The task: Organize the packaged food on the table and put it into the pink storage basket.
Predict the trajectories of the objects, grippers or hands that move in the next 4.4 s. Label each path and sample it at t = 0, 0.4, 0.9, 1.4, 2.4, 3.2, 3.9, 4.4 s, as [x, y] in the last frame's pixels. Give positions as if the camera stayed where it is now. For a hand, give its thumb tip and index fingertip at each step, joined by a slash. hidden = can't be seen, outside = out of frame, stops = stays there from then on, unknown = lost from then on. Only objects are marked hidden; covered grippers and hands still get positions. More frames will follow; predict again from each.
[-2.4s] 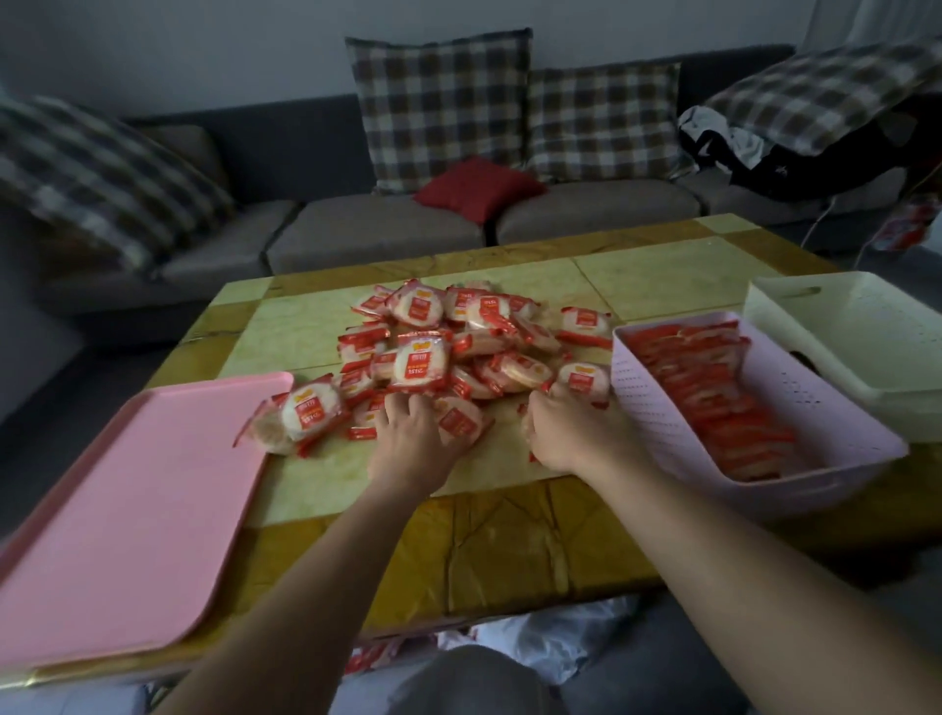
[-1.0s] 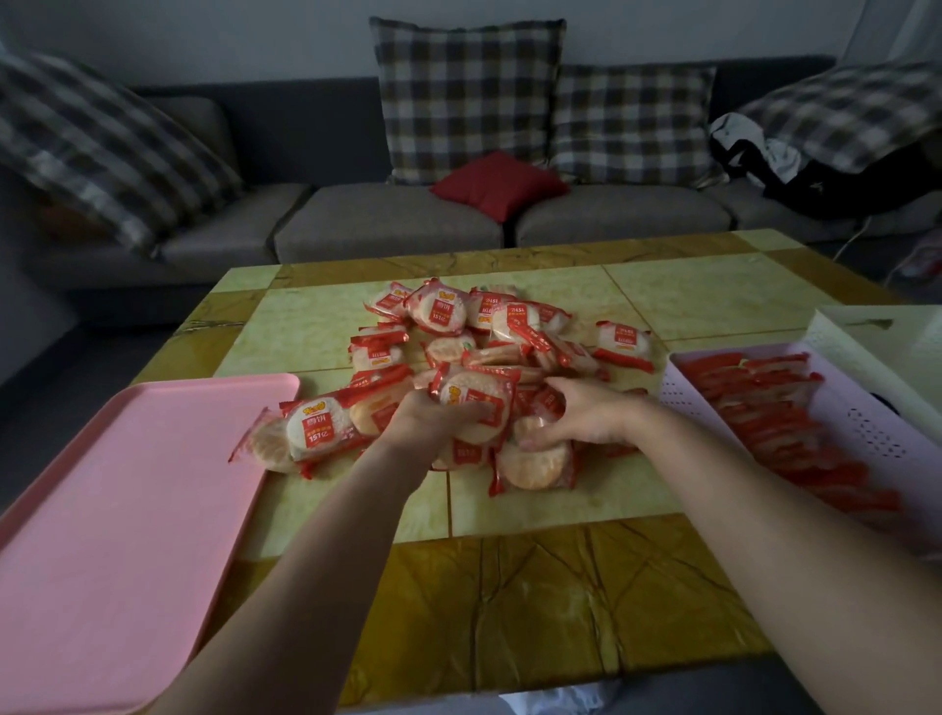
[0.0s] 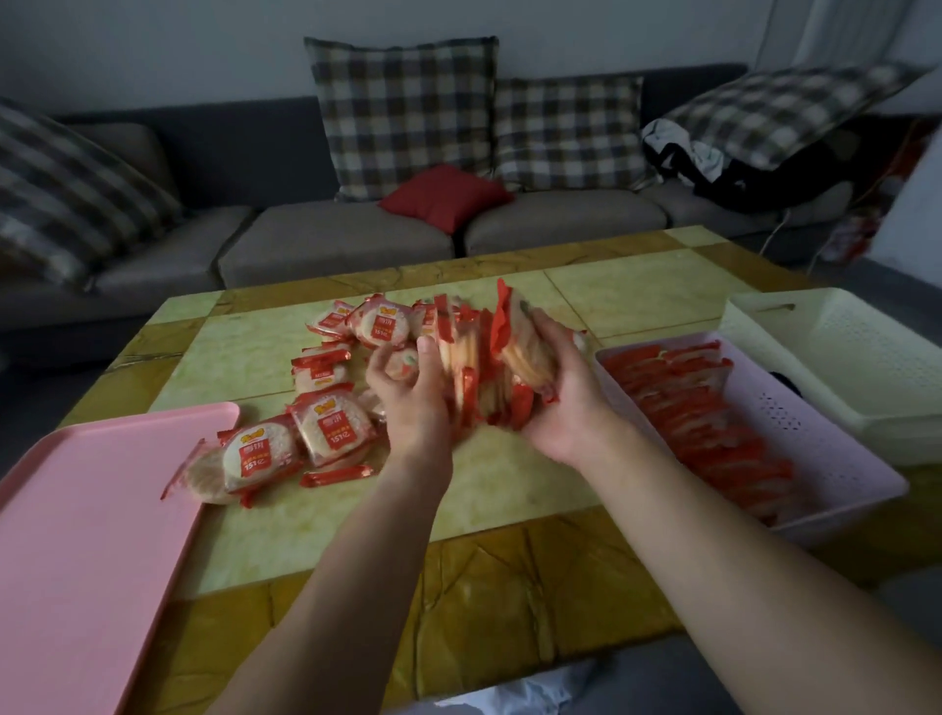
bunch of red rice cracker packets: [489, 361] [761, 305] [751, 407] hidden hidden hidden hidden hidden
red rice cracker packet: hidden hidden [693, 370] [686, 304] [762, 326] [740, 312] [790, 292] [769, 341]
left hand: [426, 333]/[414, 337] [706, 257]/[747, 280] [685, 338]/[671, 342] [682, 288]/[661, 264] [703, 367]/[685, 395] [725, 376]/[732, 376] [711, 358]/[706, 346] [705, 344]/[713, 342]
right hand: [526, 309]/[479, 330] [818, 252]/[784, 260] [821, 359]/[812, 349] [789, 276]/[766, 272] [787, 311]/[767, 283] [783, 299]/[760, 267] [829, 283]/[810, 249] [793, 328]/[765, 309]

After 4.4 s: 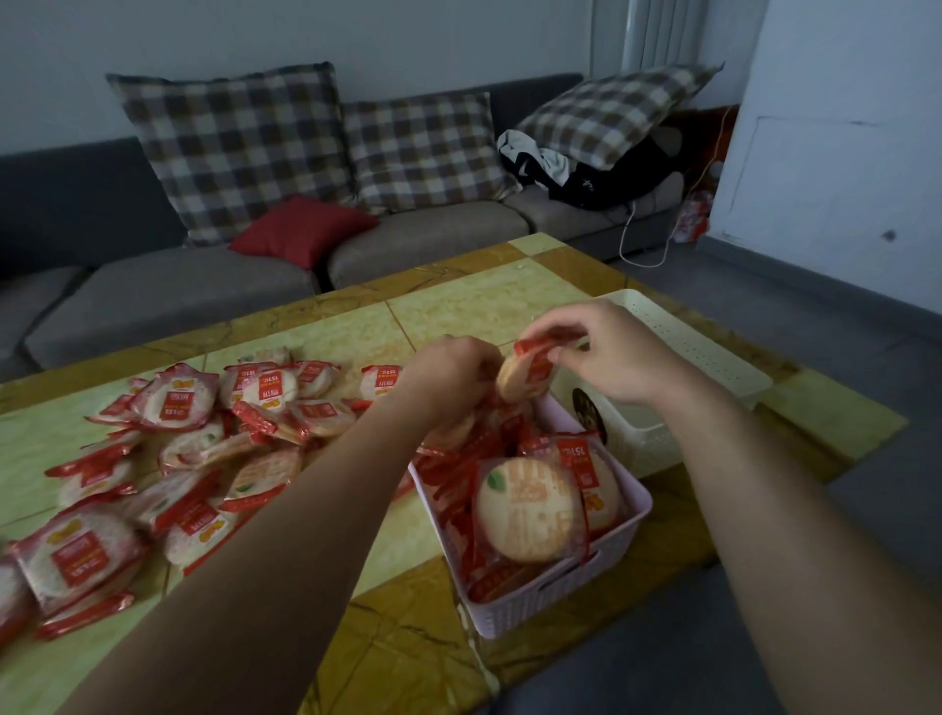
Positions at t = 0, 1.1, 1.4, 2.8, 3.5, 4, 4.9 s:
red rice cracker packet: [449, 432] [415, 377] [472, 347] [545, 348] [513, 427] hidden hidden
red rice cracker packet: [527, 509] [527, 509] [527, 509] [527, 509] [527, 509] [514, 516] [437, 414]
red rice cracker packet: [592, 481] [592, 481] [592, 481] [592, 481] [592, 481] [588, 490] [562, 362]
left hand: [485, 377]/[496, 372] [427, 373]/[415, 318] [501, 355]/[479, 309] [504, 404]/[486, 387] [506, 392]/[504, 393] [547, 514]/[515, 435] [438, 404]/[447, 408]
right hand: [548, 353]/[515, 340] [523, 428]/[508, 432] [547, 282]/[528, 322] [566, 349]/[548, 307] [519, 434]/[503, 442] [595, 514]/[528, 454] [540, 375]/[540, 342]

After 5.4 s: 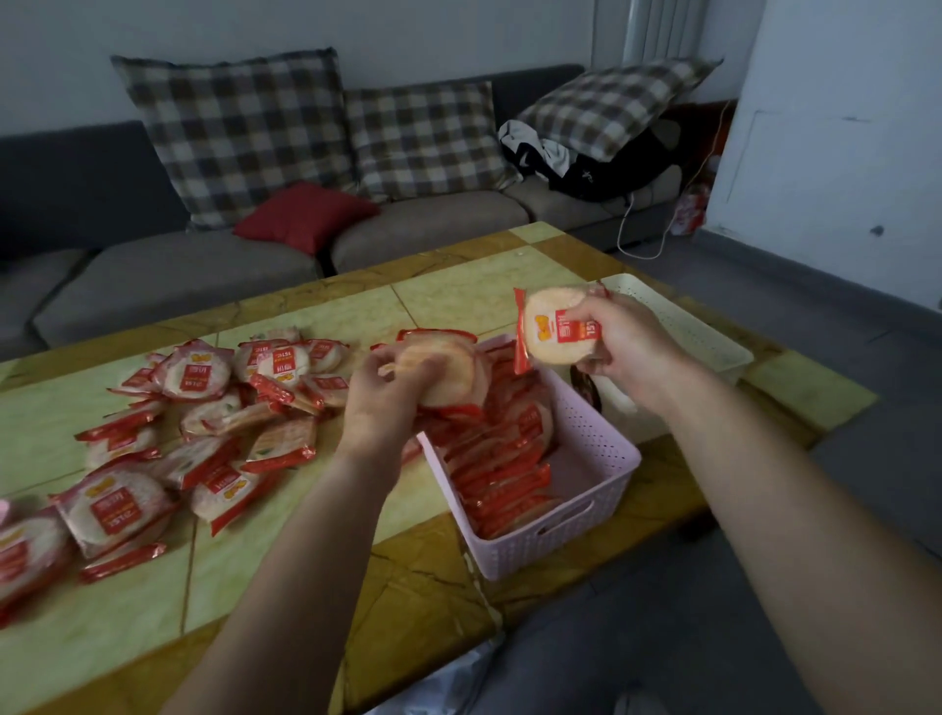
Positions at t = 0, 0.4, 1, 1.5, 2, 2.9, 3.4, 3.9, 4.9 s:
red rice cracker packet: [439, 374] [445, 387] [435, 370] [479, 366] [456, 374] [555, 351] [577, 445] [575, 453] hidden
red rice cracker packet: [559, 326] [557, 388] [551, 445] hidden hidden hidden hidden hidden hidden
red rice cracker packet: hidden hidden [477, 375] [541, 368] [572, 427] [571, 460] hidden hidden hidden
left hand: [440, 358]/[419, 354] [449, 371]/[421, 362] [435, 357]/[427, 357] [484, 362]/[469, 354] [460, 360]/[443, 357] [511, 362]/[490, 301] [515, 414]/[543, 410] [575, 408]/[549, 419] [251, 497]/[194, 445]
right hand: [565, 315]/[557, 304] [565, 380]/[538, 360] [551, 423]/[529, 430] [531, 358]/[519, 325] [588, 415]/[554, 409] [568, 369]/[552, 331] [594, 434]/[569, 411] [599, 449]/[584, 433] [347, 473]/[366, 435]

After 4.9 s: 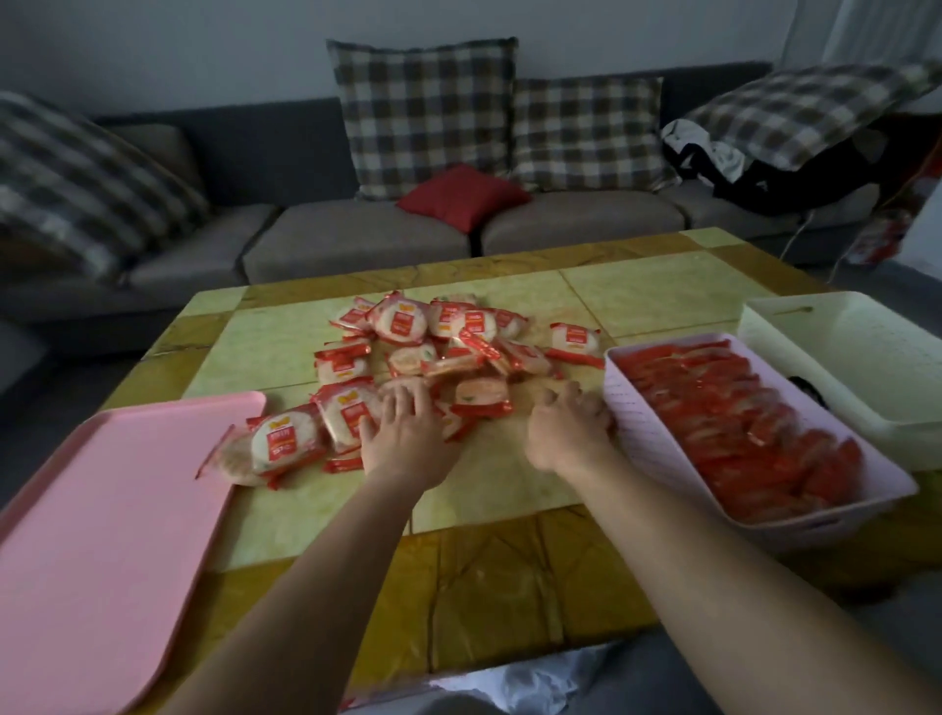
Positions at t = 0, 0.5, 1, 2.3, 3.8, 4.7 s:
bunch of red rice cracker packets: [464, 410] [447, 406] [431, 431] [601, 342] hidden hidden
red rice cracker packet: hidden hidden hidden hidden [918, 402] [843, 477]
left hand: [459, 434]/[416, 379] [468, 459]/[445, 412] [385, 416]/[343, 388] [581, 314]/[557, 330] [827, 456]/[835, 384] [824, 454]/[811, 374]
right hand: [541, 433]/[555, 403] [452, 380]/[510, 342] [471, 413]/[510, 390] [617, 282]/[657, 256] [939, 410]/[927, 358] [833, 464]/[836, 471]

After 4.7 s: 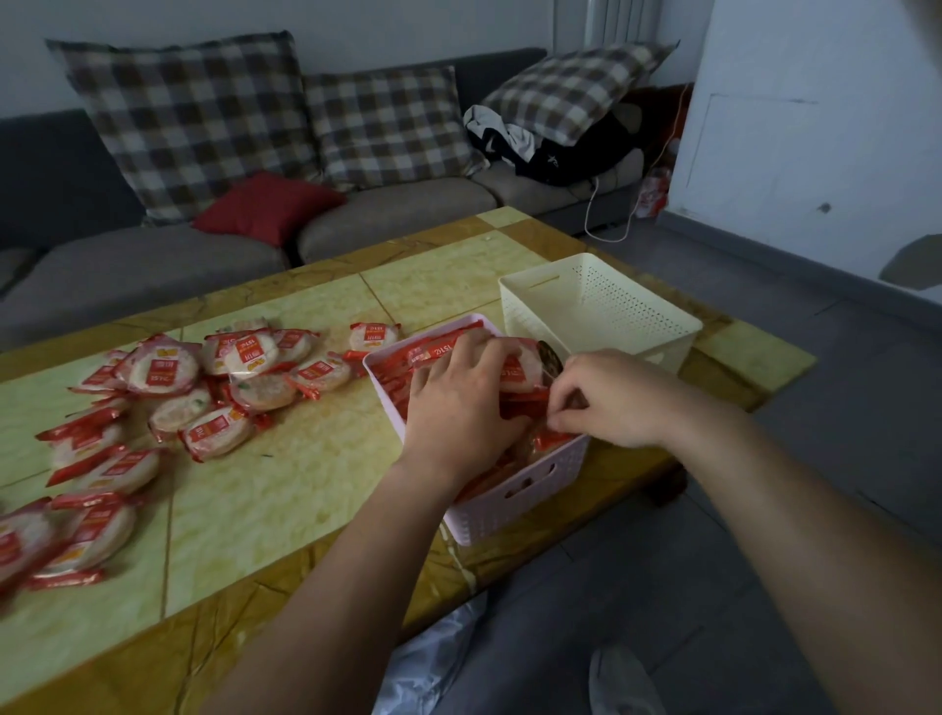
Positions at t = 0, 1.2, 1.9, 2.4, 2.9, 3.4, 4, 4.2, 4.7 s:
red rice cracker packet: [517, 369] [559, 381] [541, 420] [545, 430] hidden hidden hidden hidden hidden
red rice cracker packet: hidden [498, 353] [498, 353] [498, 353] [498, 353] [507, 371] [562, 328] [554, 337] [481, 416]
left hand: [535, 415]/[516, 345] [543, 419]/[516, 397] [512, 410]/[508, 399] [518, 407]/[513, 404] [508, 400]/[506, 398] [484, 374]/[484, 347] [516, 409]/[500, 395] [512, 401]/[500, 390] [477, 478]/[473, 374]
right hand: [541, 423]/[546, 427] [573, 394]/[559, 361] [529, 434]/[516, 413] [525, 421]/[544, 414] [538, 371]/[534, 348] [501, 399]/[486, 351] [577, 338]/[571, 299] [571, 344]/[566, 311] [509, 423]/[497, 392]

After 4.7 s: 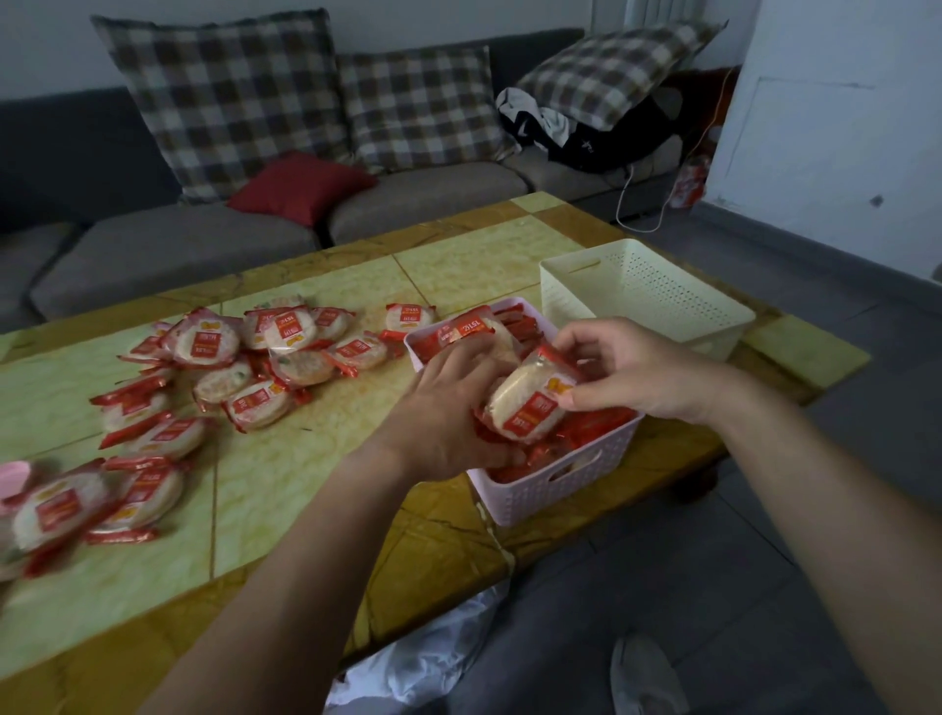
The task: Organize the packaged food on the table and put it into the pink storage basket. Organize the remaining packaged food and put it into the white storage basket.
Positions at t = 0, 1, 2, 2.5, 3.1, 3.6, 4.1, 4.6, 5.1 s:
pink storage basket: [527, 417] [527, 417] [527, 417] [527, 417] [527, 417] [527, 417] [527, 417] [524, 401] [508, 334]
white storage basket: [645, 304] [645, 304] [645, 304] [645, 304] [645, 304] [645, 304] [645, 304] [645, 304] [704, 337]
red rice cracker packet: [530, 398] [519, 450] hidden hidden hidden hidden hidden hidden hidden
red rice cracker packet: hidden [487, 361] [481, 337] [612, 294] [615, 305] [572, 318] [542, 308] [628, 304] [652, 334]
red rice cracker packet: hidden hidden hidden [478, 326] [478, 326] [487, 328] [535, 320] [637, 309] [660, 340]
left hand: [522, 460]/[518, 356] [512, 433]/[507, 343] [496, 378]/[470, 298] [538, 347]/[537, 340] [540, 381]/[555, 376] [514, 353]/[457, 308] [562, 358]/[503, 256] [585, 459]/[598, 363] [560, 363]/[569, 314]
right hand: [557, 406]/[546, 375] [518, 426]/[505, 423] [524, 367]/[524, 372] [621, 312]/[629, 270] [621, 308]/[616, 281] [580, 314]/[578, 304] [549, 289]/[539, 289] [626, 304]/[625, 320] [669, 371]/[673, 362]

